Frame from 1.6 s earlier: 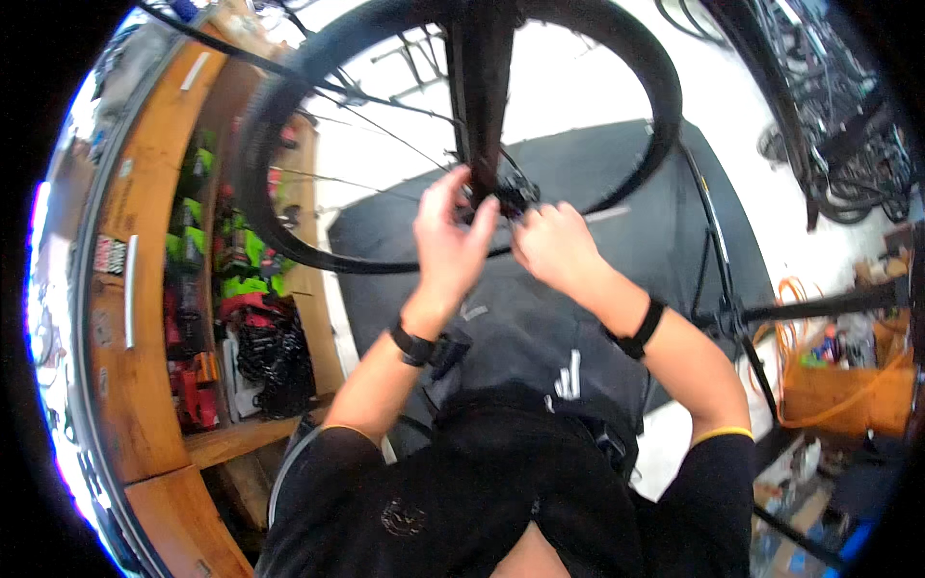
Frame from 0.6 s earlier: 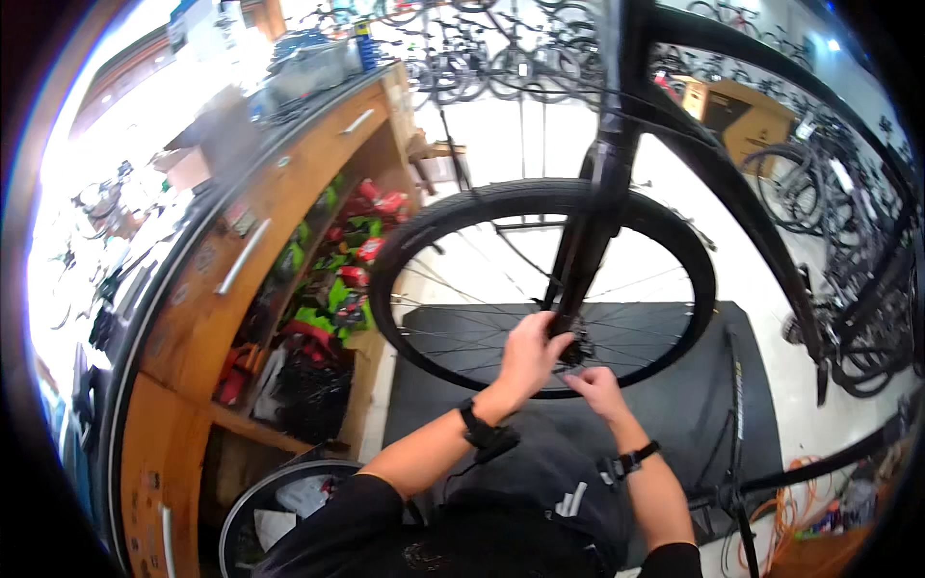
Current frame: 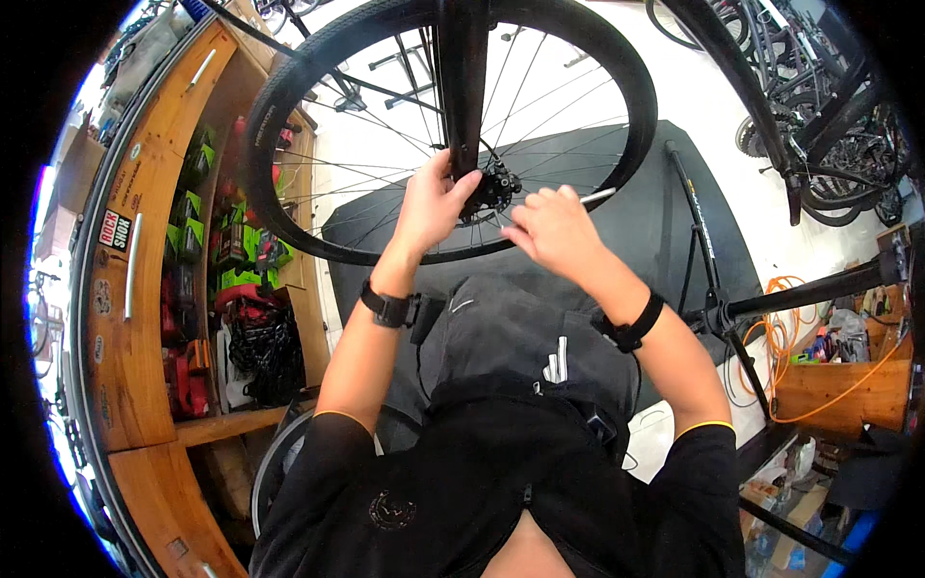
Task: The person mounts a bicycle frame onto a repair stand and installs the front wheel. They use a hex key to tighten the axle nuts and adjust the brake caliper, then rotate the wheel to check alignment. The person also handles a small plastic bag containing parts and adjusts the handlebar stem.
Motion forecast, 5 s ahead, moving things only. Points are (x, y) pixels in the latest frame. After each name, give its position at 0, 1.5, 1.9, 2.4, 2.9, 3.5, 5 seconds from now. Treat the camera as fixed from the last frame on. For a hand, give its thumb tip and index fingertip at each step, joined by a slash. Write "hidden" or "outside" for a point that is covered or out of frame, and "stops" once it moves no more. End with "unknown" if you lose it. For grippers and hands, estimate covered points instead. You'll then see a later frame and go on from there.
long silver hex key: (567, 205) (566, 186) (502, 204) (506, 199) (524, 218) (484, 173) (524, 236)
left hand: (476, 176)/(472, 163) (484, 179)/(481, 163) (468, 189)/(462, 168) (473, 186)/(475, 167) (550, 241)/(533, 225) (505, 222)/(472, 171) (525, 241)/(518, 213)
right hand: (507, 233)/(524, 228) (499, 213)/(509, 213) (499, 210)/(500, 222) (512, 195)/(497, 198) (539, 278)/(551, 274) (496, 213)/(499, 208) (533, 267)/(536, 257)

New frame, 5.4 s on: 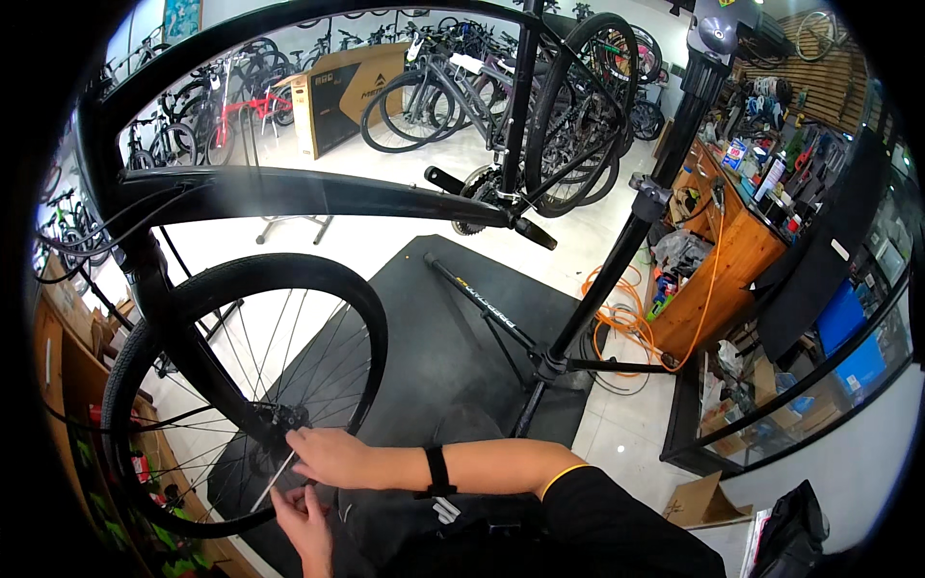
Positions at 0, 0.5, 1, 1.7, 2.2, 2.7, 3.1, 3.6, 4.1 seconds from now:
long silver hex key: (273, 481) (330, 390) (290, 468) (317, 446) (262, 421) (308, 453) (270, 474) (257, 467) (250, 445)
left hand: (310, 487)/(274, 476) (333, 428)/(318, 398) (314, 489)/(278, 480) (361, 452)/(327, 428) (314, 440)/(258, 412) (353, 469)/(308, 445) (326, 467)/(277, 460) (270, 469)/(261, 468) (267, 445)/(242, 433)
right hand: (302, 468)/(301, 445) (343, 470)/(330, 463) (341, 465)/(348, 450) (385, 491)/(393, 478) (365, 494)/(376, 478) (370, 485)/(380, 471) (363, 478)/(369, 460) (294, 460)/(298, 436) (289, 445)/(299, 435)

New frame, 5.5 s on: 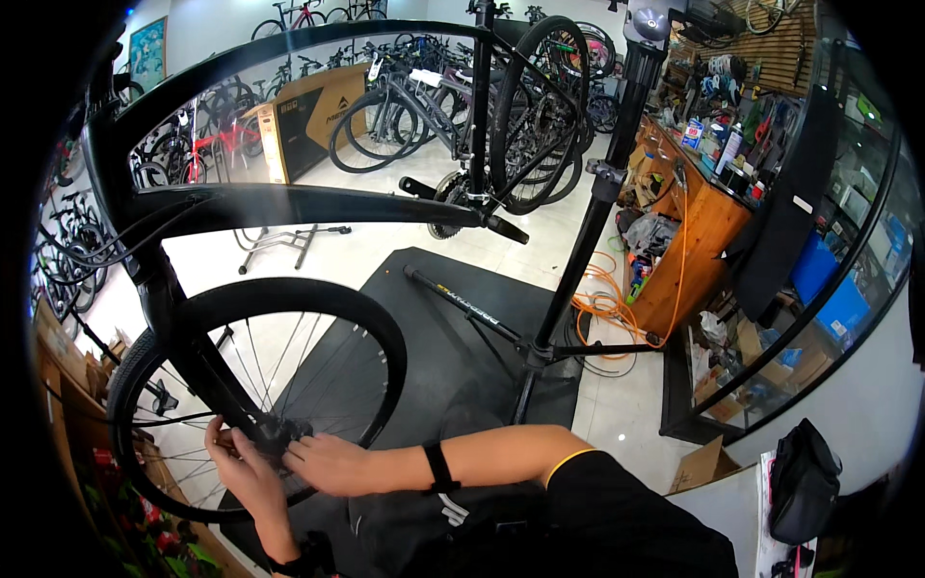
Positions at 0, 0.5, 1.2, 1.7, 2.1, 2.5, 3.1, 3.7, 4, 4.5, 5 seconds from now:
long silver hex key: (286, 452) (278, 414) (288, 397) (281, 390) (282, 378) (284, 371) (299, 362) (401, 350) (632, 128) (618, 114) hidden
black spoked front wheel: (257, 409) (238, 440) (242, 450) (239, 445) (248, 436) (248, 442) (249, 452) (262, 452) (255, 447) (266, 445) (274, 427)
left hand: (236, 432)/(224, 419) (267, 461)/(239, 441) (202, 551)/(181, 549) (194, 542)/(184, 541) (202, 552)/(189, 555) (199, 556)/(185, 555) (203, 562)/(184, 554) (199, 544)/(182, 541) (181, 537)/(159, 532) stops
right hand: (310, 479)/(297, 462) (319, 445)/(311, 432) (326, 424)/(325, 413) (321, 424)/(321, 408) (316, 422)/(318, 412) (317, 419)/(321, 412) (330, 412)/(332, 408) (370, 421)/(368, 411) (598, 127)/(634, 121) (605, 106)/(620, 112) (599, 112)/(620, 120)

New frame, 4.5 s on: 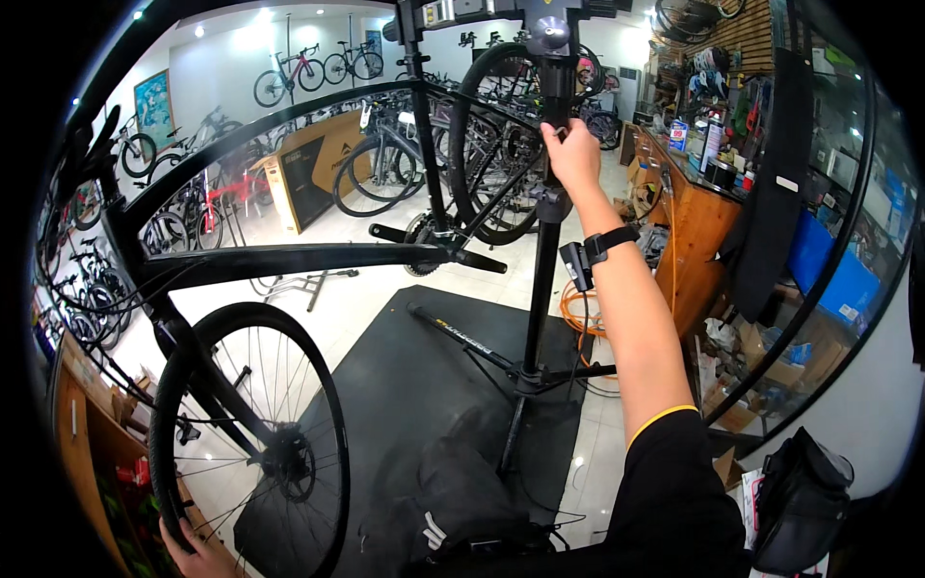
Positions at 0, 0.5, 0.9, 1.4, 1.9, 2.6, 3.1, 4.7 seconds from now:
long silver hex key: (561, 131) hidden hidden hidden hidden hidden hidden (609, 478)
left hand: (181, 516)/(167, 515) (184, 521)/(166, 516) (186, 509)/(177, 510) (196, 541)/(175, 536) outside outside outside outside
right hand: (544, 127)/(565, 129) (538, 135)/(563, 137) (534, 152)/(555, 154) (530, 168)/(551, 166) (537, 190)/(556, 187) (541, 196)/(560, 197) (540, 193)/(559, 195) (549, 464)/(574, 473)

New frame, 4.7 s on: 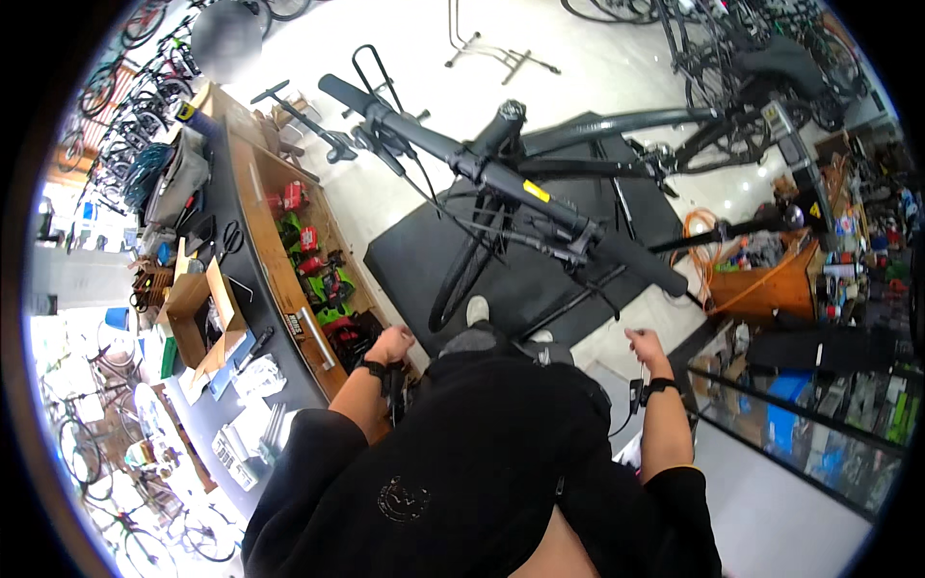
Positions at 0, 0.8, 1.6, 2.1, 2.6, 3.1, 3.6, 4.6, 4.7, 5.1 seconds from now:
long silver hex key: (637, 355) (587, 337) (517, 297) (508, 253) (509, 253) (506, 256) (502, 253) (510, 264) (509, 263) (500, 260)
black spoked front wheel: (471, 257) (471, 257) (479, 226) (479, 234) (474, 234) (473, 236) (476, 235) (472, 241) stops
left hand: (413, 339)/(410, 337) (386, 279)/(387, 273) (451, 256)/(452, 228) (454, 261)/(454, 249) (449, 264)/(447, 247) (446, 264)/(446, 251) (454, 263)/(454, 249) (444, 274)/(446, 257) stops
right hand: (625, 331)/(628, 340) (589, 300)/(585, 308) (527, 277)/(526, 280) (511, 254)/(510, 255) (513, 253)/(512, 253) (511, 256)/(510, 256) (506, 252)/(500, 256) (514, 257)/(510, 263) (514, 257)/(509, 263) (507, 256)/(499, 259)

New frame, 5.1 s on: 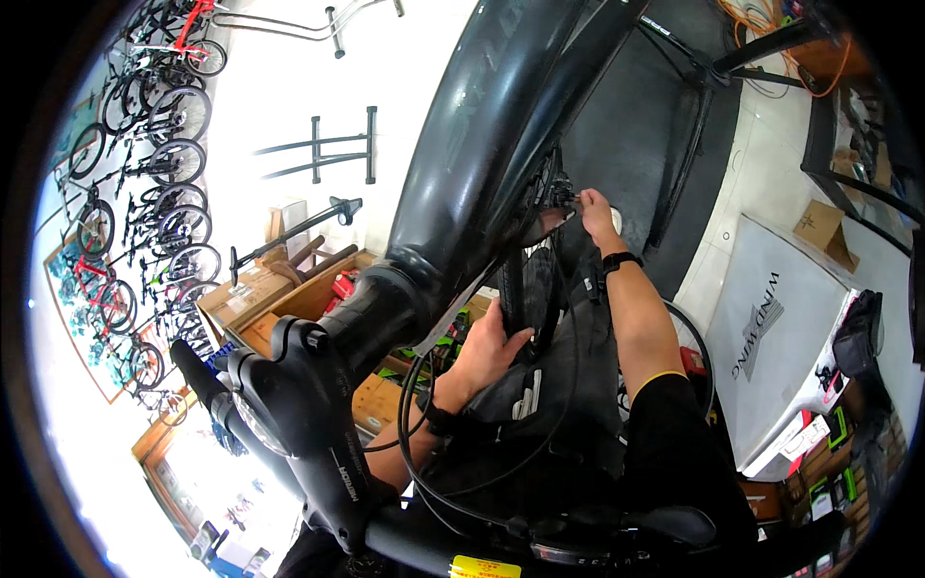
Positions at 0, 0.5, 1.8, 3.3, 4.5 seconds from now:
long silver hex key: (578, 199) hidden (591, 245) hidden (604, 373)
black spoked front wheel: (528, 238) (526, 250) (526, 221) (539, 211) (297, 528)
black bicycle frame with handlebar: (491, 144) (491, 144) (491, 144) (491, 144) (523, 144)
left hand: (527, 331)/(513, 304) (529, 329)/(512, 296) (529, 333)/(508, 303) (540, 318)/(524, 310) (257, 334)/(224, 300)
right hand: (581, 189)/(576, 197) (581, 189)/(584, 199) (585, 191)/(586, 213) (710, 336)/(701, 352) (601, 363)/(600, 372)

